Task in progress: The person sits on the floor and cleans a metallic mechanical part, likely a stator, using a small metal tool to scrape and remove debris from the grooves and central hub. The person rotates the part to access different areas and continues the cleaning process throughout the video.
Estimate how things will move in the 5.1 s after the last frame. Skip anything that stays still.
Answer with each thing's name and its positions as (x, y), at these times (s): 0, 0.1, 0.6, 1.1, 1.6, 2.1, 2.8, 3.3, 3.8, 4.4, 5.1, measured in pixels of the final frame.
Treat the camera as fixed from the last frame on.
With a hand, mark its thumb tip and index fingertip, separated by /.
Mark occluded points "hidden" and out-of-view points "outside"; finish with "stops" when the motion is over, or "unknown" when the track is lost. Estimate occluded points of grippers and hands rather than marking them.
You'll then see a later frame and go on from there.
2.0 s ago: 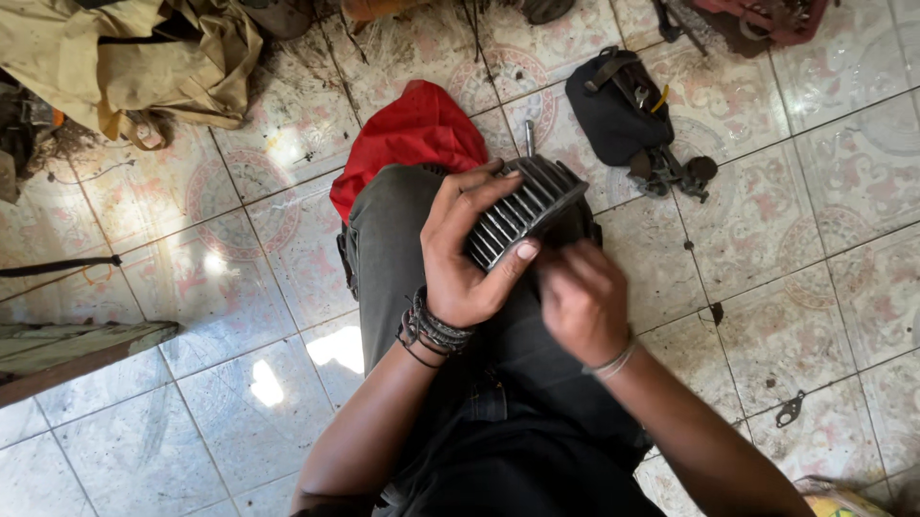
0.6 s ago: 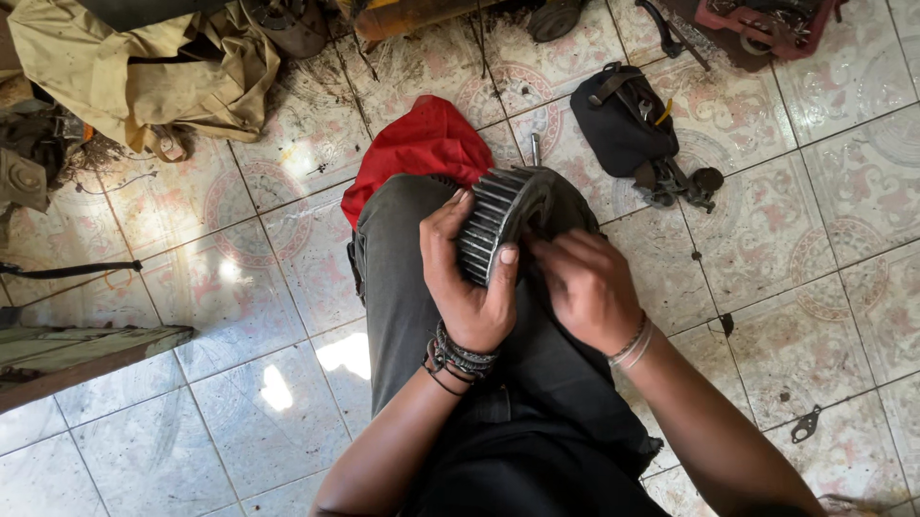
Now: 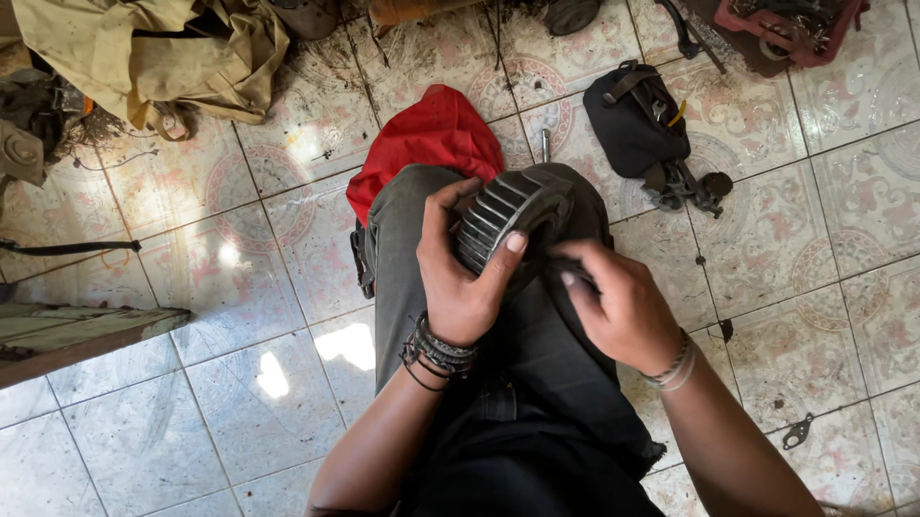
round finned metal part: (515, 223) (512, 222) (506, 225) (504, 216) (502, 215) (506, 192) (506, 195) (501, 199) (502, 195) (504, 198) (500, 190)
small dark scraping tool: (569, 267) hidden hidden hidden (570, 249) hidden hidden hidden hidden hidden (571, 189)
left hand: (519, 235)/(473, 180) (522, 236)/(479, 186) (517, 246)/(482, 214) (506, 238)/(471, 204) (506, 230)/(471, 197) (514, 186)/(475, 147) (496, 225)/(483, 163) (513, 233)/(482, 169) (502, 219)/(474, 160) (503, 214)/(471, 154) (495, 195)/(464, 142)
right hand: (567, 273)/(551, 252) (569, 250)/(544, 236) (538, 279)/(526, 279) (559, 244)/(537, 240) (563, 241)/(543, 227) (562, 216)/(541, 210) (557, 219)/(539, 221) (556, 205)/(542, 204) (553, 227)/(538, 225) (562, 187)/(545, 190) (553, 186)/(561, 174)

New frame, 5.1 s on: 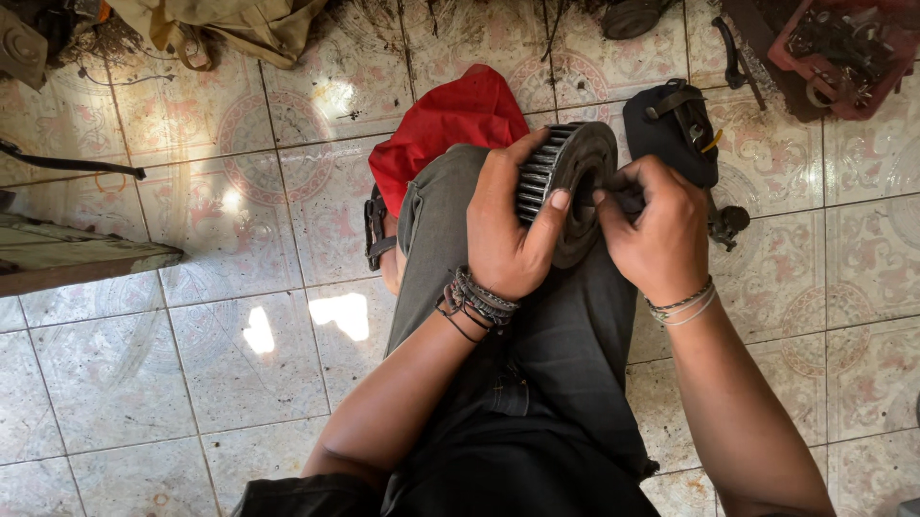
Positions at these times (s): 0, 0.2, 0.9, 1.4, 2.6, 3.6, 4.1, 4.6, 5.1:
round finned metal part: (569, 188) (571, 187) (566, 180) (567, 185) (591, 195) (593, 202) stops
small dark scraping tool: (624, 200) (619, 181) (614, 167) (640, 184) (645, 197) (651, 194) stops
left hand: (564, 192)/(541, 131) (566, 189)/(546, 134) (560, 167)/(542, 115) (557, 165)/(546, 117) (588, 145)/(596, 109) (591, 167)/(602, 127) (593, 169)/(600, 127) (593, 170)/(597, 126) (588, 174)/(588, 130)
right hand: (605, 193)/(617, 182) (606, 165)/(609, 166) (592, 155)/(601, 152) (616, 173)/(627, 169) (626, 188)/(631, 180) (641, 187)/(645, 182) (640, 200)/(649, 186) (642, 200)/(650, 183) (638, 189)/(642, 175)

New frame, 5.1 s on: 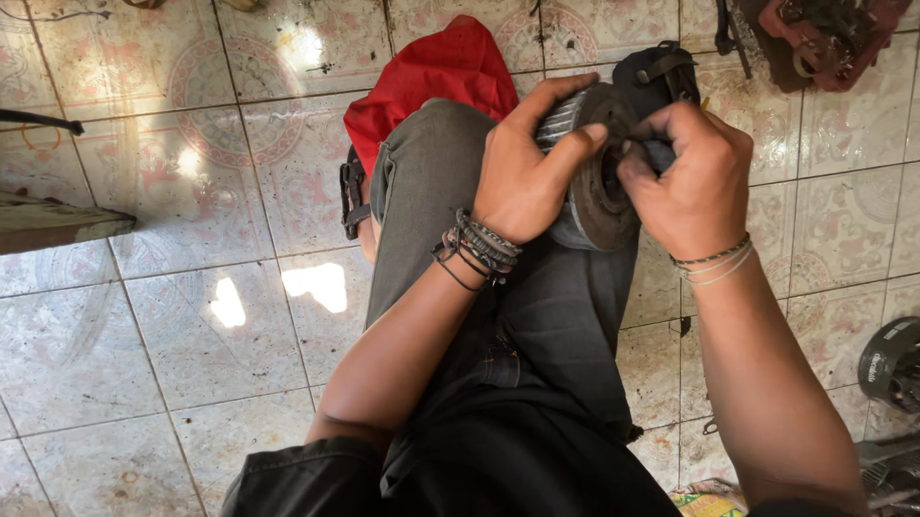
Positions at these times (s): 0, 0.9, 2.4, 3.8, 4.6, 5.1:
round finned metal part: (592, 167) (595, 171) (603, 186) (622, 199) stops
small dark scraping tool: (650, 154) (648, 170) (631, 213) (613, 268) (633, 258) hidden
left hand: (593, 134)/(593, 84) (593, 145)/(598, 87) (598, 176)/(612, 115) (615, 235)/(632, 157) (602, 226)/(614, 150) (601, 223)/(613, 150)
right hand: (637, 152)/(644, 137) (634, 160)/(648, 159) (612, 207)/(631, 200) (604, 252)/(592, 246) (633, 245)/(611, 230) (623, 242)/(605, 232)

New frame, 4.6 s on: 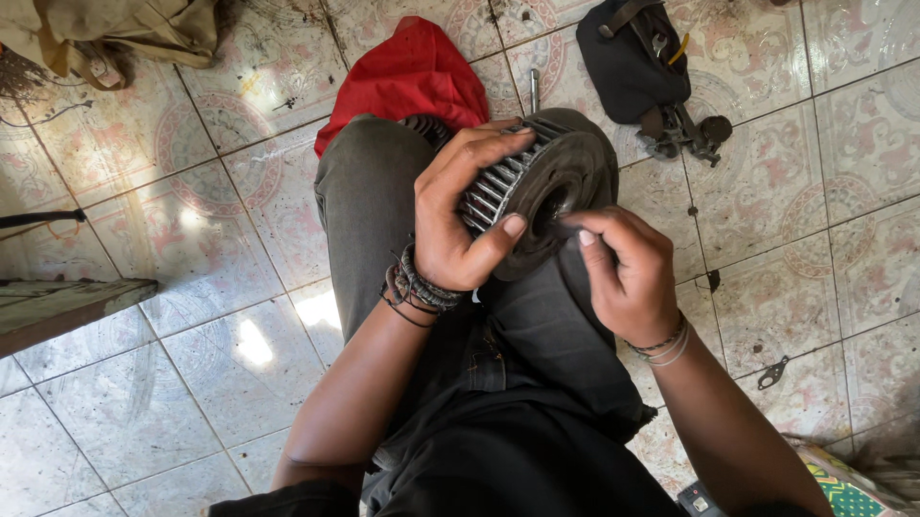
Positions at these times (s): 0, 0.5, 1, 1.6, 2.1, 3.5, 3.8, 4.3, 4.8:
round finned metal part: (540, 194) (535, 194) (538, 200) (539, 211) (529, 200) stops
small dark scraping tool: (592, 240) hidden hidden hidden hidden hidden hidden hidden (568, 233)
left hand: (523, 224)/(526, 140) (521, 221)/(525, 140) (545, 256)/(548, 168) (543, 267)/(550, 182) (532, 252)/(531, 162) (541, 263)/(539, 171) (529, 247)/(518, 158) (521, 245)/(511, 157) (508, 237)/(500, 152)
right hand: (589, 227)/(564, 214) (580, 224)/(561, 217) (556, 250)/(550, 244) (551, 253)/(549, 255) (583, 209)/(567, 211) (549, 251)/(559, 251) (576, 198)/(572, 191) (576, 221)/(573, 223) (572, 234)/(554, 219)

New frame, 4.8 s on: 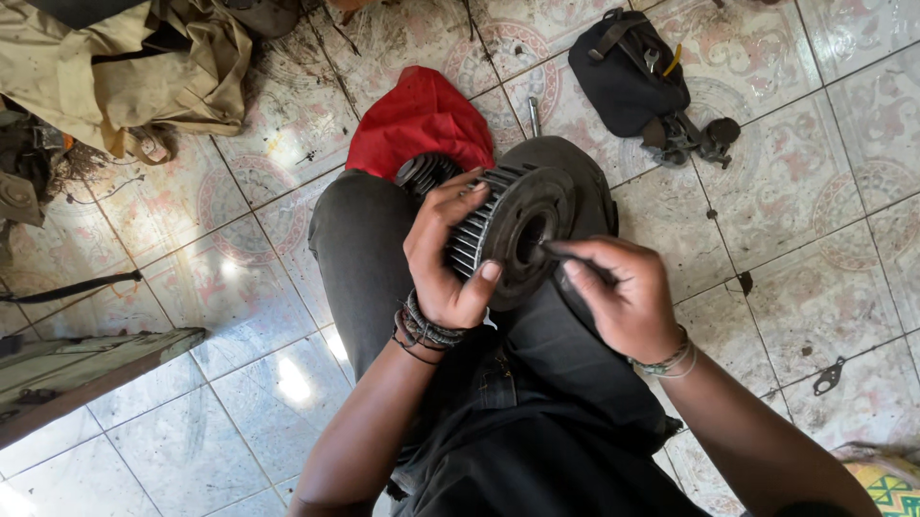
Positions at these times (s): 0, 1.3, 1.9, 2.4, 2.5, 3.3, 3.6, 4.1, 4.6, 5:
round finned metal part: (515, 234) (514, 232) (509, 225) (510, 222) (510, 227) (507, 213) (504, 200) (511, 223) (509, 230) (511, 233)
small dark scraping tool: (563, 256) (562, 248) (531, 252) hidden hidden hidden hidden hidden hidden hidden
left hand: (497, 268)/(485, 190) (495, 269)/(482, 191) (480, 245)/(470, 179) (479, 229)/(474, 171) (493, 244)/(488, 183) (465, 201)/(464, 154) (457, 179)/(462, 141) (480, 218)/(481, 162) (506, 260)/(501, 191) (503, 260)/(503, 189)
right hand: (567, 256)/(549, 244) (556, 244)/(555, 240) (532, 256)/(518, 251) (557, 234)/(534, 227) (561, 263)/(541, 252) (574, 222)/(540, 212) (561, 205)/(529, 196) (564, 216)/(543, 209) (576, 273)/(546, 268) (576, 246)/(553, 225)

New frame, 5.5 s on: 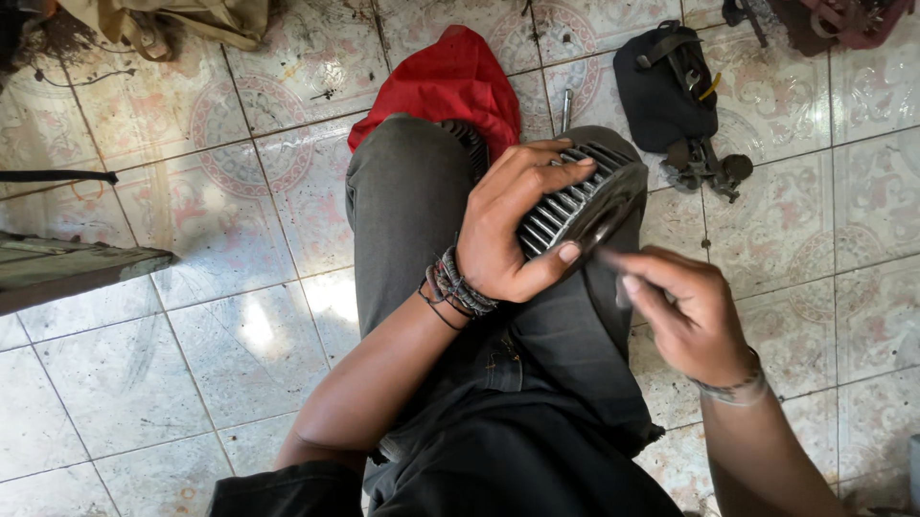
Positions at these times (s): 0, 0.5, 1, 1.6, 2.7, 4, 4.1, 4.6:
left hand: (573, 245)/(585, 172) (583, 257)/(593, 182) (596, 266)/(606, 194) (583, 255)/(591, 181) (577, 239)/(583, 155) (586, 255)/(594, 173) (590, 260)/(599, 174) (583, 249)/(586, 167)
right hand: (625, 279)/(602, 254) (626, 248)/(610, 232) (629, 256)/(614, 252) (642, 250)/(624, 224) (607, 234)/(592, 235) (599, 260)/(602, 261) (623, 230)/(624, 230) (615, 225)/(620, 239)

